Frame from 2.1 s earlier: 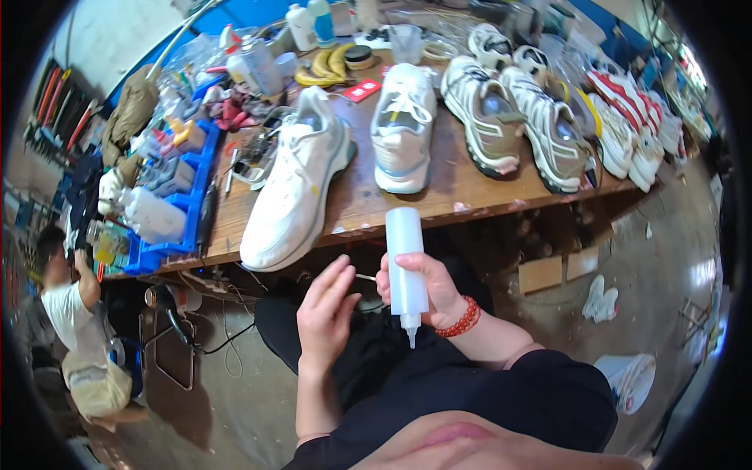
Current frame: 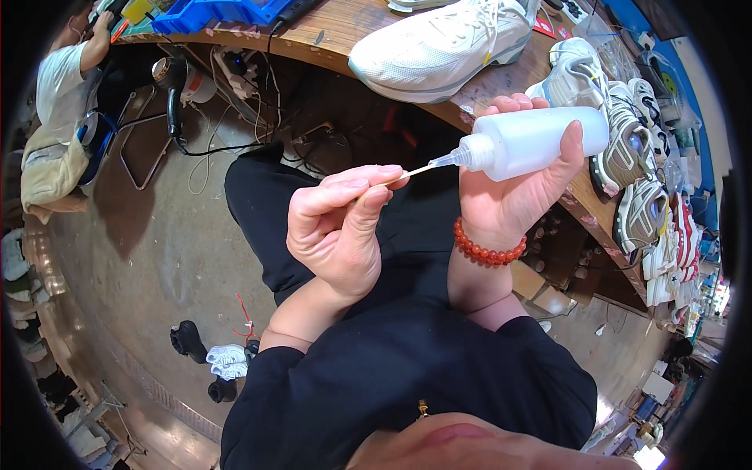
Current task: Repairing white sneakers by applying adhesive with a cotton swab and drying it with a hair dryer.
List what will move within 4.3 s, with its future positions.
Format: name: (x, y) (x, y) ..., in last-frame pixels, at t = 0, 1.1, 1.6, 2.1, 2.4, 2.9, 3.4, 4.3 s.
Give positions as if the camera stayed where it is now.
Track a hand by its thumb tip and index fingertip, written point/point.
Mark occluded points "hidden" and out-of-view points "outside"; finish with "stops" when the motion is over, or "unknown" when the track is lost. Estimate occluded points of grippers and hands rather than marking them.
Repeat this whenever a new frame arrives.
cotton swab: (407, 175) (382, 180) (392, 176) (397, 174) (390, 175) (394, 169) (394, 168) hidden
left hand: (376, 195)/(357, 183) (367, 190)/(348, 186) (379, 190)/(360, 184) (373, 186)/(354, 178) (377, 188)/(355, 180) (378, 184)/(357, 183) (369, 179)/(351, 180) (240, 154)/(240, 147)
right hand: (587, 133)/(542, 103) (573, 131)/(526, 102) (571, 131)/(528, 101) unknown

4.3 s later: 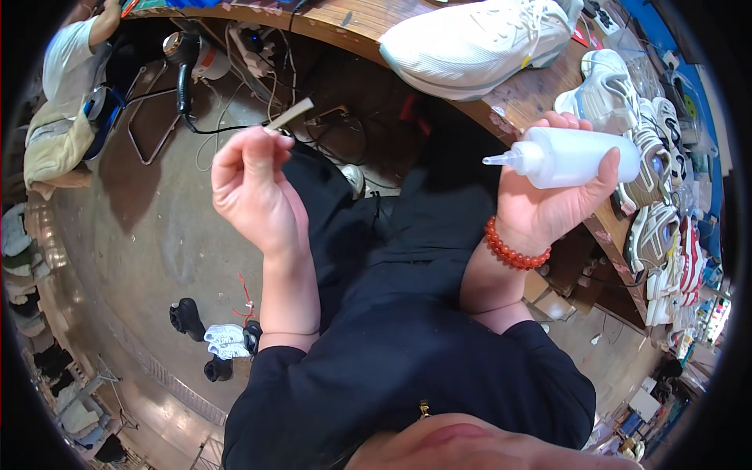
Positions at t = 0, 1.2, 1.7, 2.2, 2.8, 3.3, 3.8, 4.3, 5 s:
translucent plastic glue bottle: (572, 157) (604, 202) (619, 249) (529, 165) (502, 113) (494, 94) (504, 97) (494, 86) (490, 71)
white mesh sneaker: (476, 46) (479, 36) (453, 35) (367, 196) (358, 188) (360, 194) (366, 193) stops
left hand: (253, 141)/(254, 133) (437, 72)/(385, 42) (326, 43)/(311, 19) (354, 151)/(368, 120) (374, 112)/(382, 135) (383, 115)/(386, 144) (392, 115)/(389, 147) (395, 113)/(394, 144) (397, 111)/(401, 137)
right hand: (617, 159)/(584, 121) (640, 211)/(617, 175) (651, 264)/(638, 227) (567, 163)/(540, 134) (536, 120)/(519, 75) (524, 91)/(504, 56) (526, 90)/(513, 60) (513, 84)/(513, 44) (481, 58)/(496, 27)

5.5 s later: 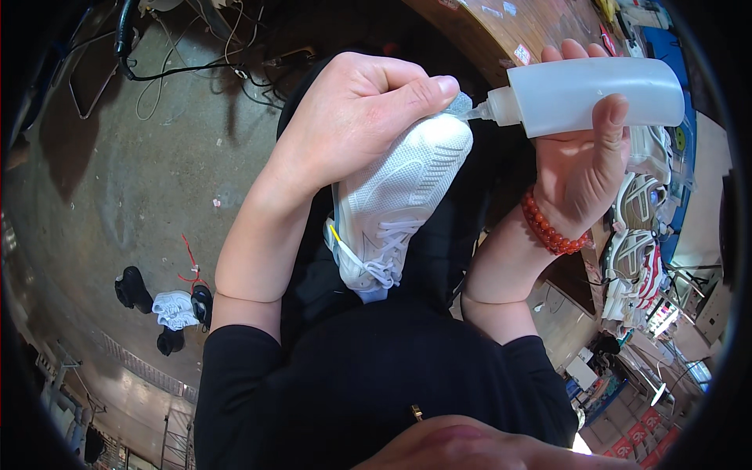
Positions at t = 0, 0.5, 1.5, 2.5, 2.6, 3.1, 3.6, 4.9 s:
translucent plastic glue bottle: (587, 95) (590, 110) (592, 96) (602, 117) (609, 126) (606, 136) (590, 128) (606, 133)
white mesh sneaker: (394, 197) (396, 196) (409, 190) (412, 191) (412, 191) (412, 188) (412, 187) (422, 187)
right hand: (615, 95)/(597, 53) (623, 130)/(602, 66) (617, 134)/(611, 34) (616, 167)/(620, 58) (623, 183)/(633, 74) (616, 196)/(650, 94) (596, 183)/(633, 87) (613, 191)/(642, 91)

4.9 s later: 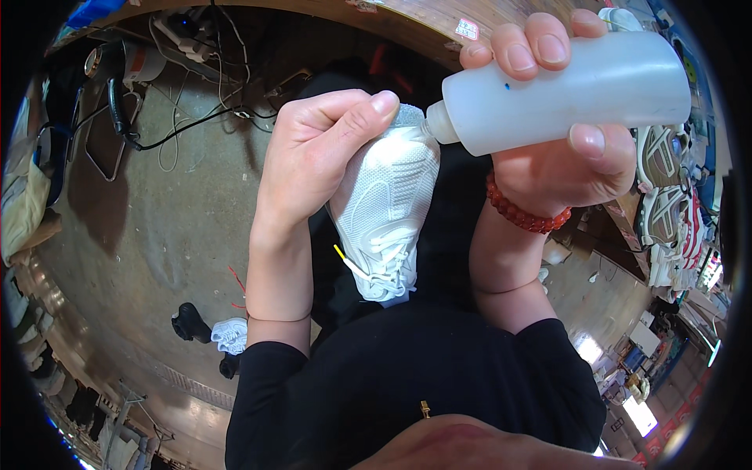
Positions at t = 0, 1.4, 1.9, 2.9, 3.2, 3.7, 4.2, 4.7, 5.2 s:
translucent plastic glue bottle: (562, 93) (540, 130) (547, 180) (481, 127) (477, 124) (480, 123) (496, 125) (495, 131) (534, 152)
white mesh sneaker: (383, 207) (377, 212) (372, 216) (361, 224) (357, 224) (359, 223) (360, 227) (363, 223) (368, 213)
left hand: (385, 96)/(395, 131) (402, 159)/(407, 111) unknown
right hand: (593, 165)/(591, 19) (565, 160)/(580, 82) (526, 238)/(624, 161) (528, 126)/(495, 92) (527, 122)/(494, 92) (545, 120)/(494, 89) (565, 130)/(518, 94) (567, 138)/(513, 103) (591, 164)/(541, 127)

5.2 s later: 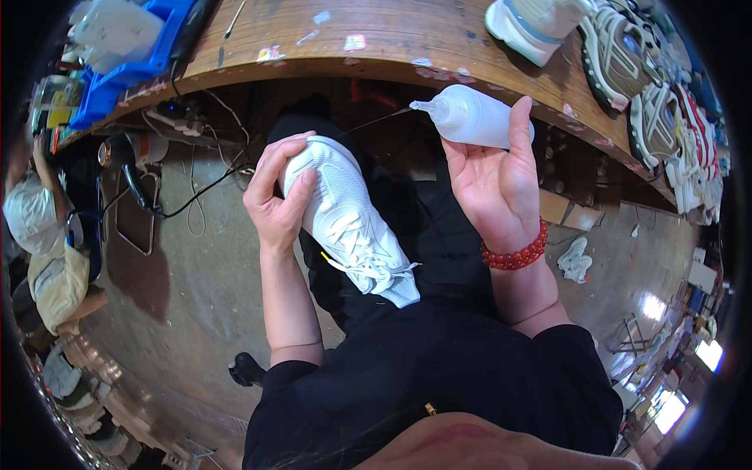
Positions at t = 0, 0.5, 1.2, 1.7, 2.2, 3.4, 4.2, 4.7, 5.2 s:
translucent plastic glue bottle: (476, 117) (510, 127) (516, 135) (533, 156) (525, 147) (489, 91) outside outside outside
white mesh sneaker: (345, 221) (350, 222) (357, 218) (368, 217) (377, 211) (365, 217) (328, 236) (319, 242) (320, 242)
left hand: (314, 174)/(302, 144) (302, 172)/(292, 147) (313, 167)/(304, 140) (335, 166)/(325, 136) (357, 165)/(342, 125) (348, 174)/(327, 134) (308, 203)/(280, 169) (295, 211)/(265, 180) (296, 210)/(266, 179)
right hand: (533, 103)/(478, 92) (556, 119)/(511, 114) (558, 128)/(518, 117) (566, 145)/(537, 135) (573, 153)/(543, 141) (485, 150)/(484, 86) (368, 17)/outside (405, 11)/outside outside

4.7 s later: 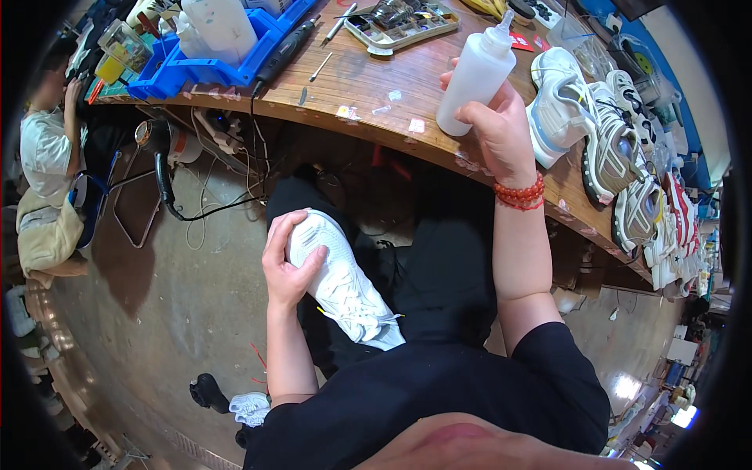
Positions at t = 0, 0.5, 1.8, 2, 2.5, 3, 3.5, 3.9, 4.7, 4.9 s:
white mesh sneaker: (340, 282) (340, 282) (345, 277) (347, 277) (346, 273) (341, 277) (330, 281) (317, 288) (268, 345) (264, 361)
left hand: (325, 251)/(305, 217) (326, 250)/(306, 216) (331, 246)/(314, 211) (335, 246)/(318, 210) (338, 241)/(325, 207) (337, 243)/(320, 208) (325, 248)/(305, 214) (305, 255)/(284, 226) (242, 329)/(216, 319) (237, 352)/(213, 346)
right hand: (461, 111)/(456, 65) (470, 100)/(454, 65) (429, 210)/(448, 173) (372, 244)/(374, 209) (426, 204)/(430, 181) (330, 229)/(324, 201) (316, 236)/(314, 202) (523, 184)/(528, 168) (169, 171)/(185, 165) (168, 169)/(178, 169)

